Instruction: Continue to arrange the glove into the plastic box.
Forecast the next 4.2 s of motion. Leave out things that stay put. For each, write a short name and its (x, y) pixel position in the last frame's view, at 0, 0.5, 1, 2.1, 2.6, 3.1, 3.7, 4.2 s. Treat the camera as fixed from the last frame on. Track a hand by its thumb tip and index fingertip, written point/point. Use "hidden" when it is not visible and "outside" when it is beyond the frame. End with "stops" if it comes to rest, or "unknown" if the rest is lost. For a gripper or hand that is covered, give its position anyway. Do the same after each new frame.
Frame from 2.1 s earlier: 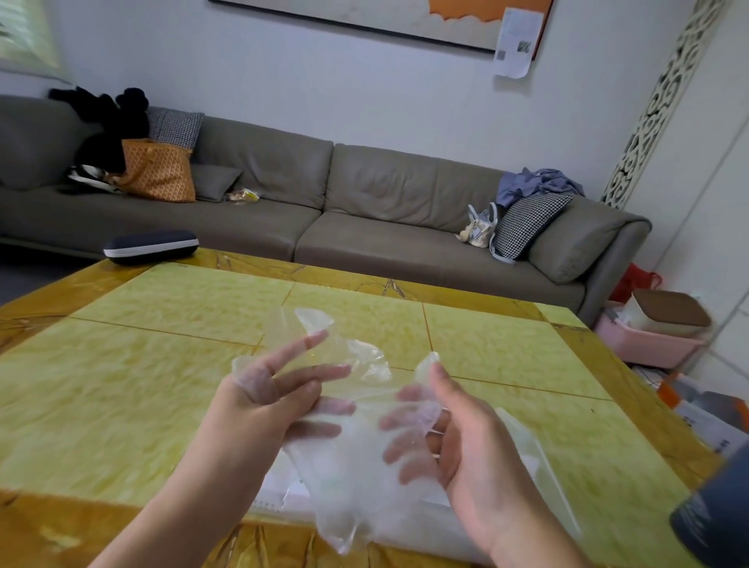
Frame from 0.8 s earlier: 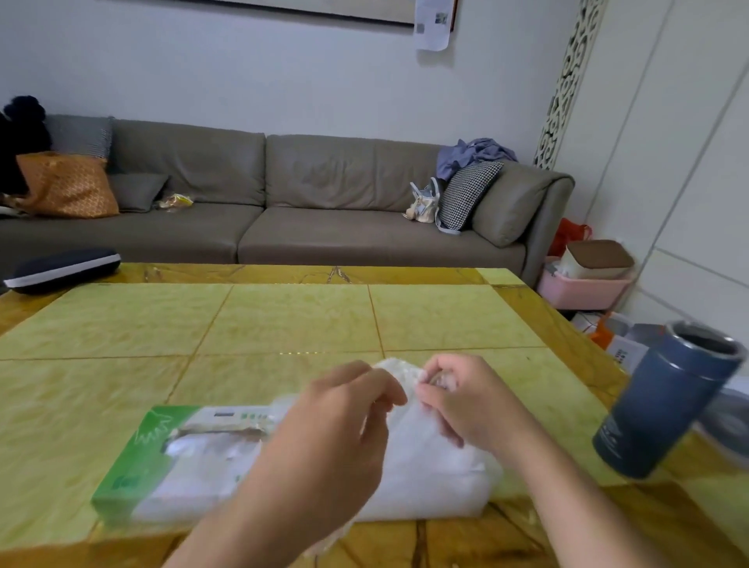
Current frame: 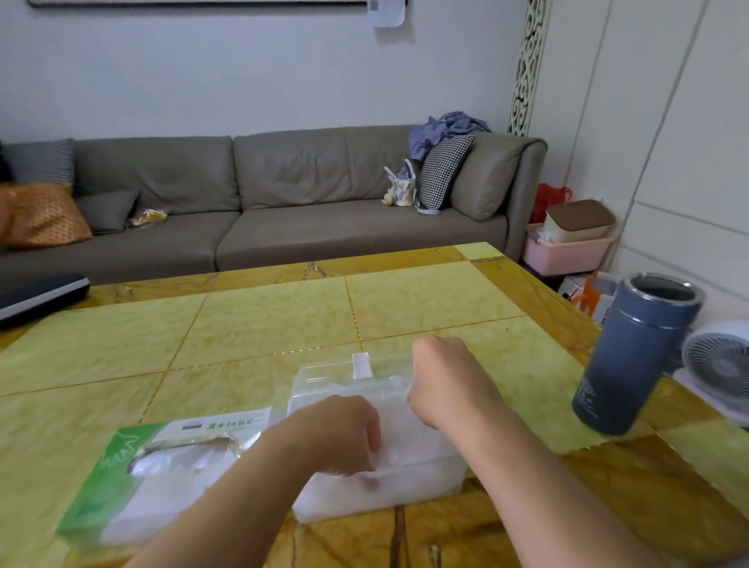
clear disposable plastic glove: (396, 424) (366, 423) (365, 436) (372, 451) (375, 454) (381, 454) hidden hidden
left hand: (361, 460)/(378, 451) (367, 456)/(368, 451) (357, 459)/(366, 430) (340, 453)/(366, 427) (337, 446)/(339, 463) (322, 453)/(355, 439) (180, 449)/(176, 450) (174, 419)/(175, 431)
right hand: (438, 387)/(432, 379) (375, 429)/(389, 438) (378, 447)/(371, 434) (399, 452)/(377, 433) (399, 445)/(381, 430) (398, 425)/(379, 440) (226, 505)/(194, 475) (216, 532)/(176, 510)

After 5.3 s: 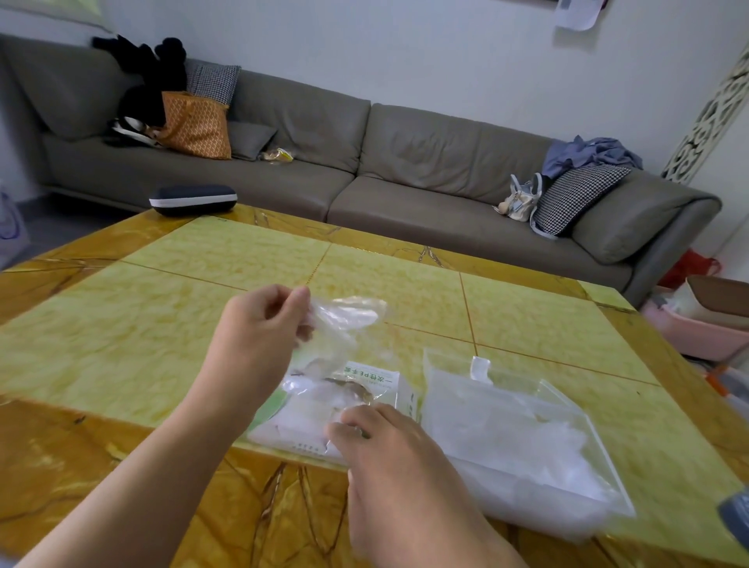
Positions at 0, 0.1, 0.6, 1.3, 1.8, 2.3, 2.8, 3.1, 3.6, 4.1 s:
clear disposable plastic glove: (328, 334) (338, 332) (390, 329) (414, 370) (400, 360) (418, 370) (413, 359) (436, 322) (490, 420) (535, 440)
left hand: (301, 288)/(312, 318) (302, 286)/(319, 314) (345, 311)/(375, 343) (361, 346)/(378, 349) (394, 340)/(396, 356) (357, 342)/(388, 349) (385, 355)/(392, 325) (392, 349)/(402, 306) (479, 358)/(514, 351) (498, 456)/(512, 453)
right hand: (356, 474)/(326, 432) (355, 470)/(327, 432) (383, 369)/(433, 324) (457, 336)/(429, 359) (454, 359)/(432, 364) (482, 348)/(457, 362) (456, 342)/(431, 367) (493, 357)/(483, 360) (563, 409)/(558, 420) (575, 424)/(582, 450)

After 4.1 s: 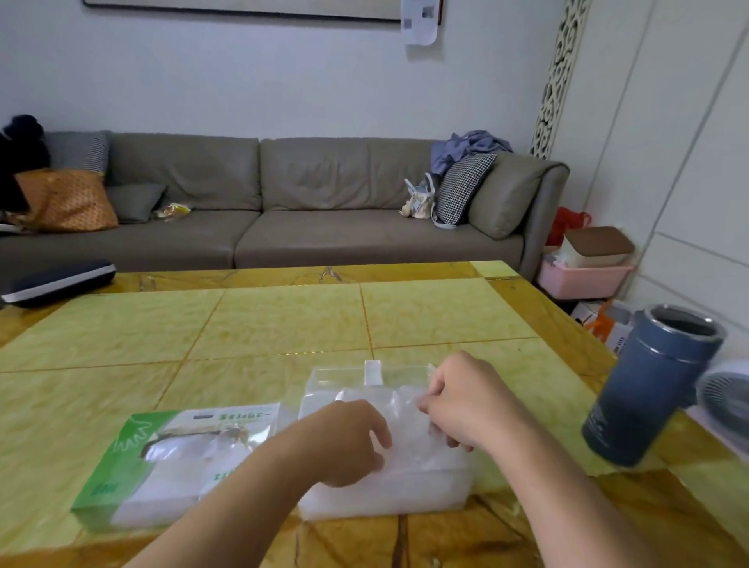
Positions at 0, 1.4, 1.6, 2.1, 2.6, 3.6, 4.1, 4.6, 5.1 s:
clear disposable plastic glove: (404, 427) (380, 459) (376, 458) (378, 457) (374, 467) (376, 463) (380, 452) (382, 464) (386, 453)
left hand: (374, 454)/(391, 446) (355, 462)/(376, 441) (349, 459)/(377, 434) (369, 421)/(353, 433) (384, 401)/(361, 422) (345, 429)/(350, 425) (354, 435)/(352, 423) (357, 465)/(359, 464) (350, 455)/(351, 464)
right hand: (433, 401)/(441, 422) (405, 473)/(390, 454) (407, 474)/(386, 444) (374, 471)/(383, 450) (399, 457)/(390, 456) (404, 463)/(393, 467) (396, 467)/(402, 478) (388, 472)/(385, 464) (405, 451)/(386, 447)

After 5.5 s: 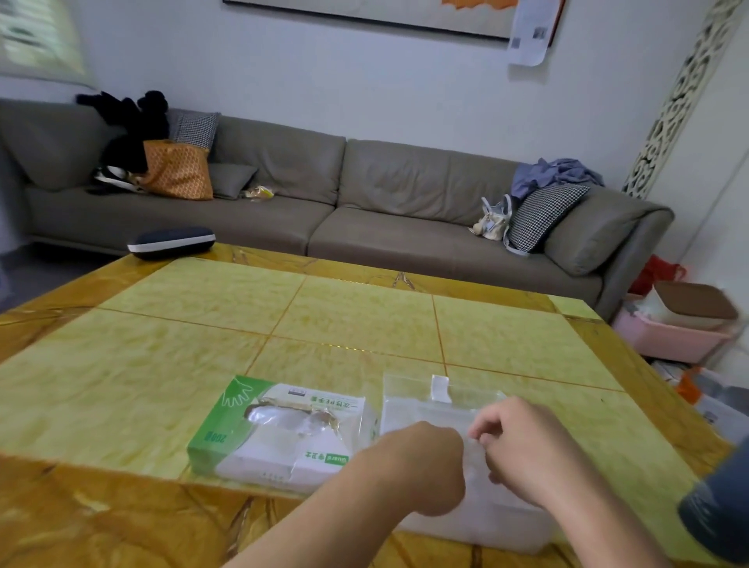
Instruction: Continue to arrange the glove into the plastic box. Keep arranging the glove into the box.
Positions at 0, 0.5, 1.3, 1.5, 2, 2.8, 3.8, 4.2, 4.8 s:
clear disposable plastic glove: hidden hidden (303, 425) (304, 422) (298, 410) (360, 374) (375, 376) (365, 385) (429, 387)
left hand: (433, 467)/(444, 465) (440, 453)/(453, 447) (297, 413)/(285, 419) (295, 397)/(289, 409) (295, 382)/(290, 396) (319, 344)/(365, 377) (338, 417)/(357, 403) (326, 384)/(341, 386) (351, 391)/(354, 381)
right hand: (495, 439)/(470, 446) (498, 403)/(477, 405) (346, 505)/(317, 481) (344, 502)/(308, 475) (344, 494)/(305, 468) (392, 387)/(392, 410) (411, 383)/(406, 394) (410, 410)/(411, 390) (508, 382)/(500, 387)

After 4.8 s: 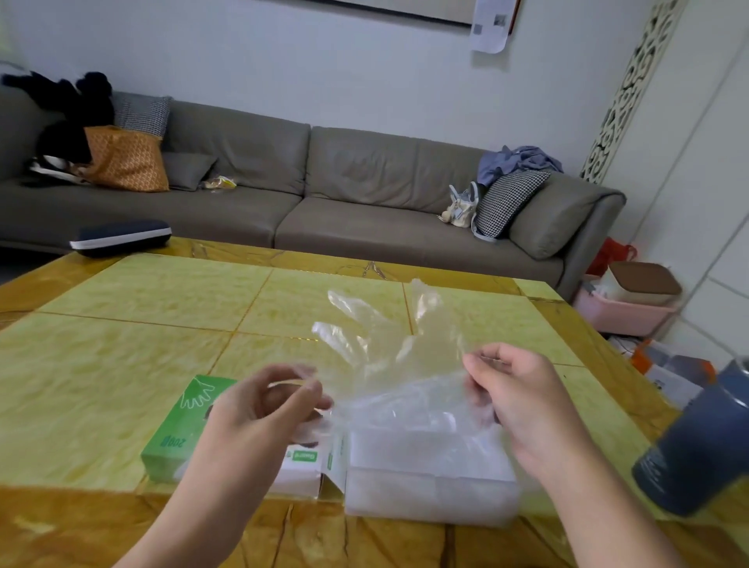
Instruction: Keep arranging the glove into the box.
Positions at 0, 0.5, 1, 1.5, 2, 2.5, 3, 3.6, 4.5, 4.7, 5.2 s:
clear disposable plastic glove: (396, 375) (454, 440) (458, 444) (431, 451) (424, 461) (428, 456) hidden hidden hidden hidden hidden
clear disposable plastic glove: hidden hidden hidden hidden hidden hidden hidden (283, 427) (267, 392) (276, 391) (266, 374)
left hand: (314, 384)/(318, 373) (416, 440)/(436, 434) (415, 471)/(431, 453) (417, 465)/(426, 453) (382, 457)/(396, 447) (391, 450)/(400, 443) (283, 382)/(288, 393) (287, 411)/(264, 420) (258, 377)/(242, 405) (261, 376)/(256, 400) (256, 335)/(272, 351)
right hand: (473, 364)/(466, 370) (470, 398)/(474, 412) (495, 392)/(493, 392) (448, 451)/(450, 457) (450, 482)/(443, 473) (453, 465)/(442, 457) (422, 398)/(390, 383) (300, 490)/(263, 449) (299, 485)/(256, 448) (301, 483)/(264, 452) (320, 473)/(270, 456)

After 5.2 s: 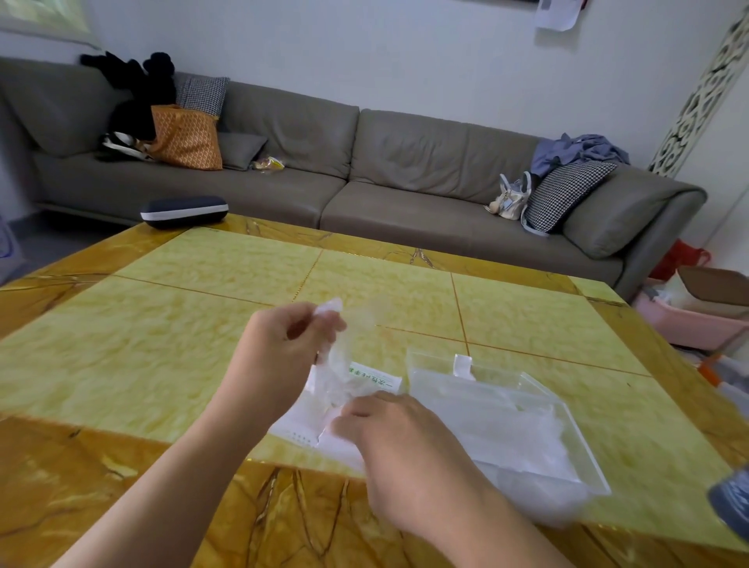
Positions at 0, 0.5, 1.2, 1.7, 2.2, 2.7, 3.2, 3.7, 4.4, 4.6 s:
clear disposable plastic glove: (336, 351) (317, 313) (428, 365) (475, 403) (509, 431) (512, 442) (484, 436) (473, 440) (483, 447) (478, 442)
left hand: (327, 312)/(342, 329) (269, 270)/(291, 266) (372, 333)/(396, 355) (444, 367)/(442, 349) (490, 442)/(496, 411) (483, 473)/(493, 425) (473, 451)/(481, 428) (455, 444)/(470, 416) (478, 399)/(469, 412) (470, 405)/(462, 407)
right hand: (381, 454)/(333, 431) (409, 424)/(374, 435) (492, 348)/(488, 356) (535, 384)/(555, 397) (536, 388)/(564, 413) (540, 399)/(570, 409) (491, 443)/(516, 449) (498, 472)/(496, 461) (482, 460)/(484, 459) (497, 459)/(512, 467)

